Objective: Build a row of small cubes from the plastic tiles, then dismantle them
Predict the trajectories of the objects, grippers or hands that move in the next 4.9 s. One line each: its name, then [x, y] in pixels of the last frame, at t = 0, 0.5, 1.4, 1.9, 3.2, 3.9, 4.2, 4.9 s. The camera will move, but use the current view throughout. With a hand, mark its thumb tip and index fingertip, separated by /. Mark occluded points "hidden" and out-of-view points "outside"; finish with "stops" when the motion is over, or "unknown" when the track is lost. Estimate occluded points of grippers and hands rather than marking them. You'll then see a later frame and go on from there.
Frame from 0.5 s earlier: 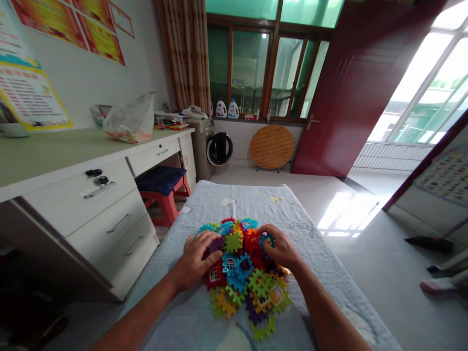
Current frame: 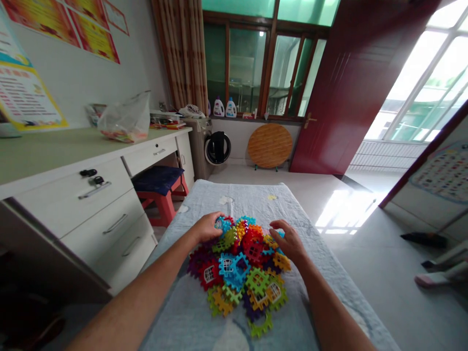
left hand: [220, 233]/[226, 221] [222, 219]/[223, 212] [241, 217]/[237, 222] [249, 222]/[246, 217] [221, 237]/[222, 228] [227, 250]/[224, 231] [228, 258]/[225, 235] [224, 221]/[221, 221]
right hand: [271, 230]/[269, 227] [272, 231]/[269, 229] [266, 230]/[261, 231] [271, 227]/[266, 227] [271, 233]/[266, 230] [266, 232]/[261, 230] [269, 231]/[265, 227] [265, 238]/[257, 233]

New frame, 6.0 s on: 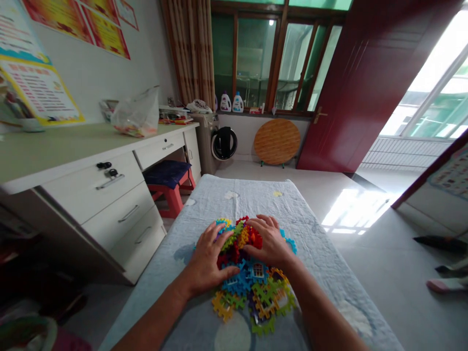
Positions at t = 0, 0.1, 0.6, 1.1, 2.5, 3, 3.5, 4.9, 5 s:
pile of colorful plastic tiles: [247, 267] [247, 267] [246, 266] [246, 266] [243, 267] [243, 268] [244, 265] [239, 253] [239, 253]
left hand: [236, 270]/[234, 233] [237, 266]/[233, 233] [216, 245]/[216, 233] [214, 244]/[215, 233] [213, 243]/[212, 229] [221, 253]/[217, 229] [231, 319]/[233, 249] [210, 234]/[211, 231] [211, 234]/[213, 230]
right hand: [246, 246]/[244, 225] [242, 249]/[240, 227] [256, 237]/[258, 223] [251, 239]/[250, 222] [253, 237]/[248, 232] [244, 234]/[236, 228] [274, 333]/[266, 256] [269, 229]/[268, 218] [278, 225]/[278, 215]

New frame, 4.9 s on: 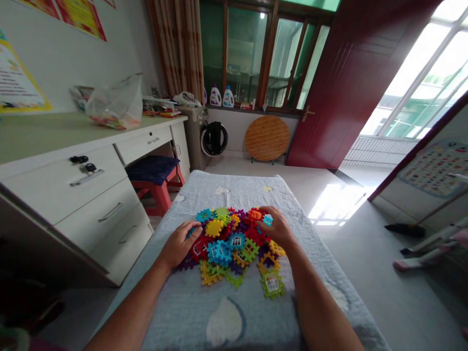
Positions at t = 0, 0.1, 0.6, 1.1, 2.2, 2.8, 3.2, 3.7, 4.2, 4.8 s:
red plastic frame tile: [265, 215] [267, 211] [283, 221] [283, 222] [283, 222] [283, 222] hidden hidden hidden hidden
red plastic window tile: hidden hidden hidden hidden [254, 237] [286, 213] [283, 221] stops
left hand: [201, 229]/[202, 226] [202, 229]/[204, 225] [192, 223]/[194, 220] [195, 224]/[196, 221] [199, 227]/[201, 223] stops
right hand: [259, 222]/[258, 212] [268, 218]/[268, 208] [287, 227]/[283, 212] [257, 216]/[255, 208] [258, 250]/[249, 234] [286, 219]/[287, 207] [284, 228]/[281, 215] [283, 228]/[278, 215] [285, 227]/[281, 214] [285, 225]/[283, 209]

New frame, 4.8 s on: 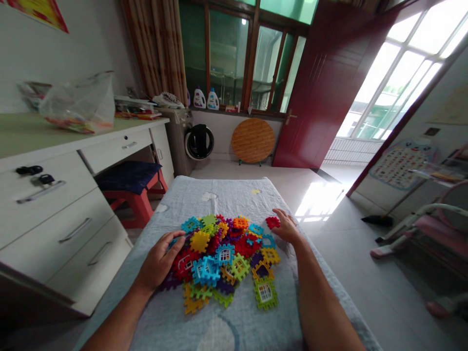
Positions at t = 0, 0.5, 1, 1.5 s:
red plastic window tile: [273, 222] [273, 215] [274, 204] [275, 203]
right hand: [274, 228]/[272, 211] [271, 219]/[275, 213] [270, 207]/[277, 200] [272, 205]/[280, 199]

